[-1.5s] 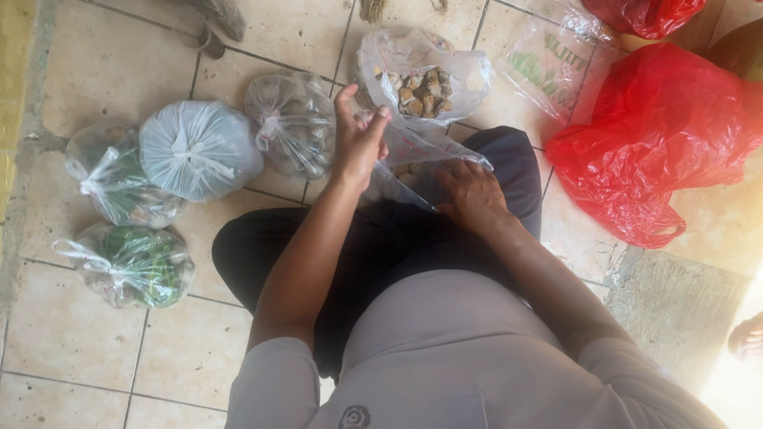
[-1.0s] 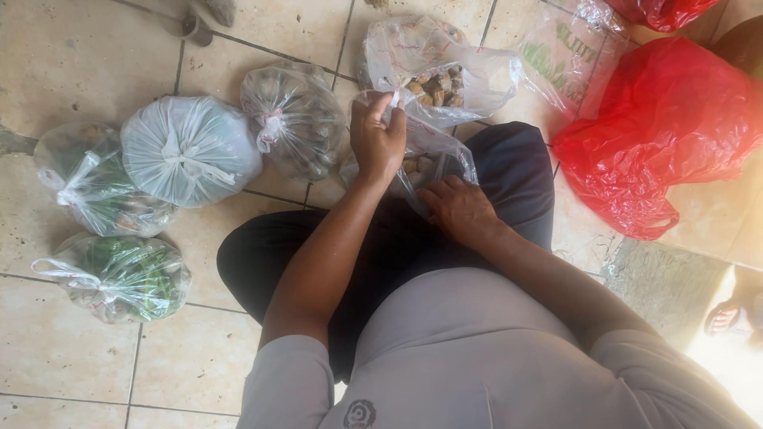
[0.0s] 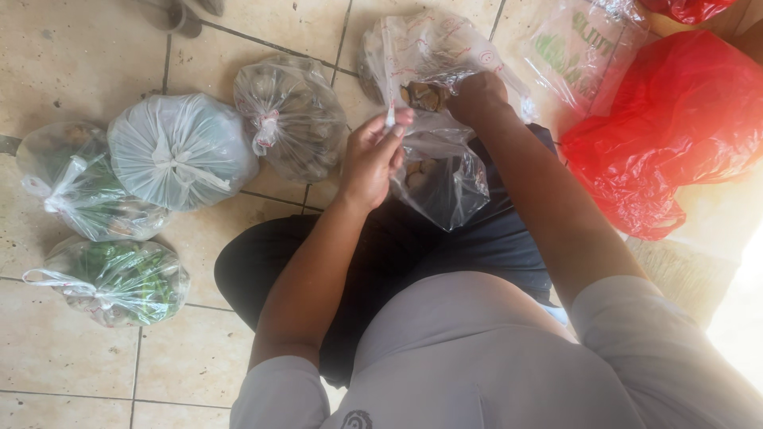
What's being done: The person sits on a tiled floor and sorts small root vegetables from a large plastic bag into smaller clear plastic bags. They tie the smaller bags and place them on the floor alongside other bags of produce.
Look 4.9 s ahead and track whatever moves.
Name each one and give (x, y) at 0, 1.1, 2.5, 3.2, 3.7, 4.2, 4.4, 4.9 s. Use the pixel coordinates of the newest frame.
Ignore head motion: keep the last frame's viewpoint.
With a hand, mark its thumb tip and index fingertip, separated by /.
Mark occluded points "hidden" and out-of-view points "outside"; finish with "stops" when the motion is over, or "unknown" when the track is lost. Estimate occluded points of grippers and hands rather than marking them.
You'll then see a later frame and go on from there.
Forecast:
clear plastic bag of small tubers: (432, 176) (433, 167) (425, 164) (420, 167) (416, 190) (432, 176) (429, 173) (427, 171)
yellow-brown root chunk: hidden (468, 116) (457, 184) (430, 189) (402, 182) hidden hidden hidden
left hand: (401, 125)/(408, 115) (345, 130)/(401, 103) (430, 94)/(390, 80) (388, 129)/(383, 120) (381, 124)/(400, 94) (370, 125)/(390, 84) (369, 127)/(390, 81) (385, 129)/(399, 84)
right hand: (446, 102)/(459, 94) (472, 144)/(475, 110) (463, 193)/(456, 170) (434, 203)/(425, 180) (437, 176)/(433, 159) (448, 75)/(459, 68) (450, 73)/(453, 45) (453, 62)/(458, 45)

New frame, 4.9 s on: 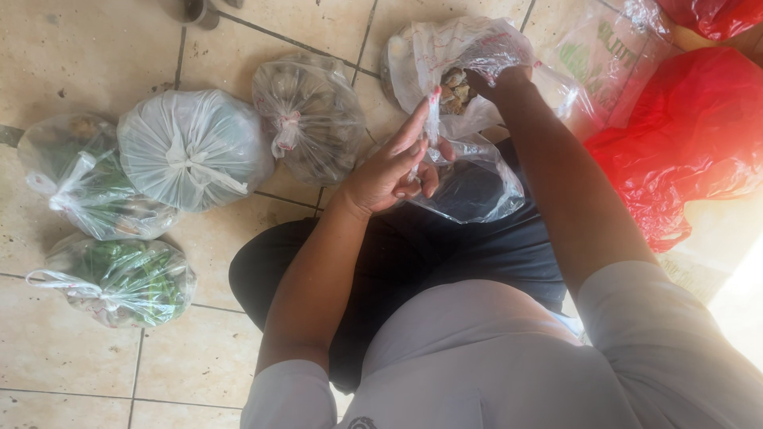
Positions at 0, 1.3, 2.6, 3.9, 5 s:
clear plastic bag of small tubers: (459, 181) (447, 189) (456, 186) (461, 190) (438, 179)
left hand: (423, 139)/(432, 93) (396, 124)/(417, 81) (414, 141)/(434, 97) (411, 142)/(434, 100) (382, 175)/(378, 149)
right hand: (472, 70)/(476, 52) (473, 201)/(456, 184) (447, 97)/(444, 78) (443, 99)/(444, 88) (473, 198)/(469, 157)

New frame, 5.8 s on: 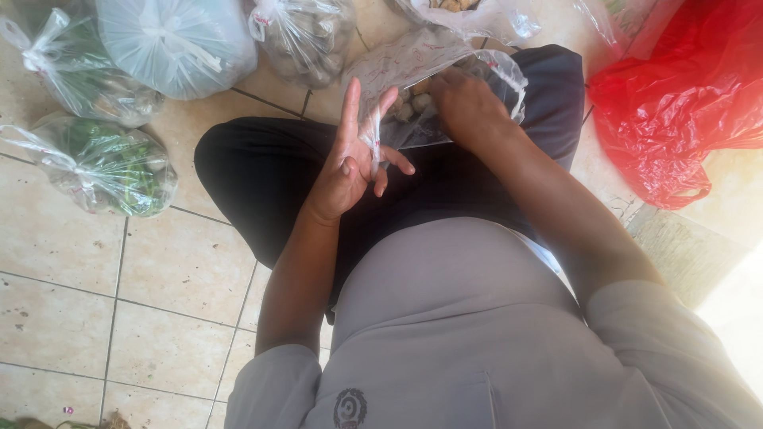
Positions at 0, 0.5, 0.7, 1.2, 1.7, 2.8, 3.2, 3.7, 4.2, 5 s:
clear plastic bag of small tubers: (420, 91) (425, 91) (425, 89) (437, 85) (440, 87) (440, 89) (439, 92) (433, 92) (431, 86) (430, 84)
left hand: (344, 159)/(349, 75) (344, 172)/(355, 80) (340, 175)/(350, 83) (338, 166)/(342, 72) (341, 162)/(343, 71) (346, 165)/(352, 74) (347, 160)/(358, 69) (351, 166)/(368, 72) (347, 169)/(367, 74) (344, 175)/(366, 79)
right hand: (446, 105)/(440, 89) (431, 83)/(422, 62) (428, 82)/(418, 58) (404, 101)/(386, 75) (396, 106)/(377, 78) (398, 106)/(380, 79) (434, 108)/(430, 91) (454, 89)/(450, 70) (442, 77)/(433, 60) (429, 84)/(427, 62)

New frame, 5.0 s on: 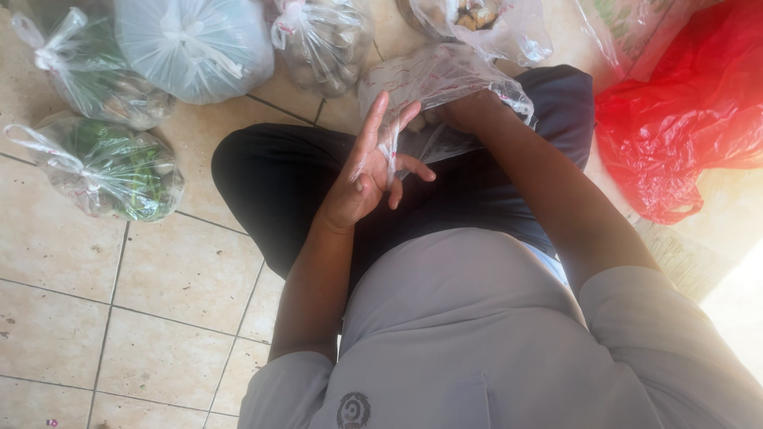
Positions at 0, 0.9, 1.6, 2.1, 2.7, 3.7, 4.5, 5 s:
clear plastic bag of small tubers: (439, 95) (463, 107) (494, 95) (517, 76) (512, 74) (513, 72) (508, 77) (468, 98)
left hand: (360, 180)/(380, 90) (435, 74)/(404, 30) (440, 20)/(468, 5) (422, 15)/outside (417, 25)/outside (420, 25)/(474, 8) (417, 24)/(470, 5) (439, 31)/(454, 12)
right hand: (436, 95)/(434, 74) (488, 105)/(479, 97) (464, 6)/outside (455, 0)/outside (492, 120)/(502, 93) (456, 30)/(453, 9) (472, 38)/(469, 19) (475, 131)/(469, 96)

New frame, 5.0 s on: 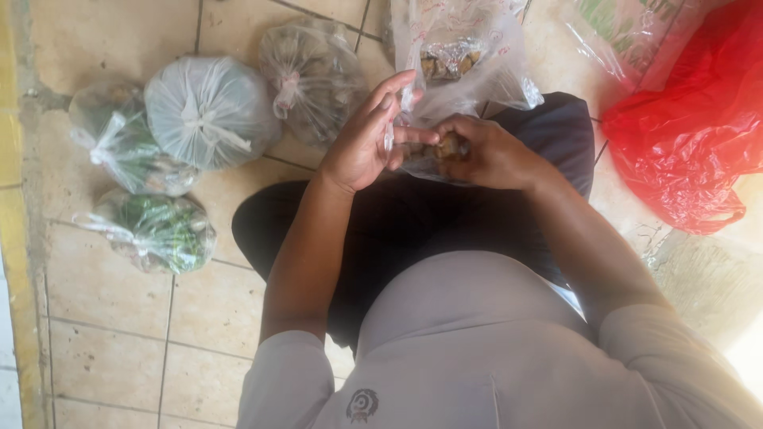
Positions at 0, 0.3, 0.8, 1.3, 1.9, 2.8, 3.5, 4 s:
left hand: (386, 95)/(409, 70) (374, 165)/(373, 138) (358, 206)/(342, 147) (311, 225)/(357, 167) (290, 213)/(349, 161) (302, 209)/(368, 165) (311, 215)/(378, 169) (318, 223)/(389, 179)
right hand: (446, 169)/(437, 138) (427, 164)/(413, 149) (424, 163)/(412, 141) (395, 164)/(393, 155) (409, 161)/(391, 152) (404, 128)/(406, 118) (497, 139)/(508, 122) (464, 149)/(460, 140)

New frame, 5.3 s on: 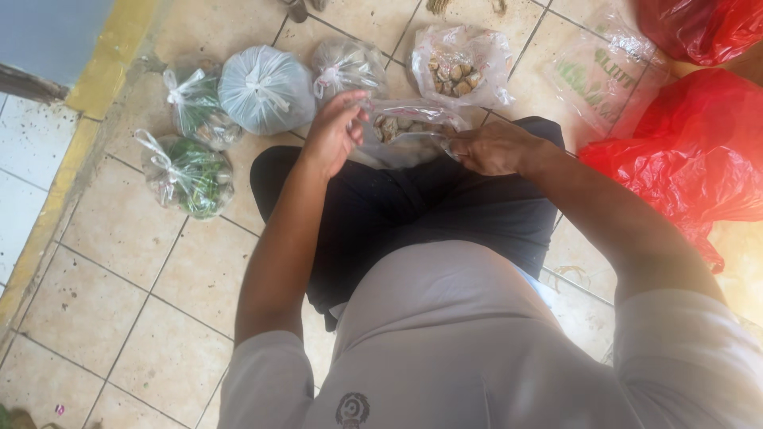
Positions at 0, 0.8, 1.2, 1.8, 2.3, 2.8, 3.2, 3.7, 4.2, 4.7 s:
clear plastic bag of small tubers: (403, 131) (453, 131) (533, 180) (550, 154) (545, 170) (554, 179) (545, 181) (525, 173) (520, 177) (527, 176)
left hand: (356, 110)/(365, 97) (447, 61)/(466, 33) (565, 94)/(572, 87) (597, 171)/(607, 165) (598, 192)/(598, 180) (557, 167)/(554, 157) (546, 180)/(532, 171) (570, 236)/(563, 228) (581, 205)/(589, 179) (555, 225)/(602, 197)
right hand: (467, 154)/(463, 149) outside/(492, 9) unknown

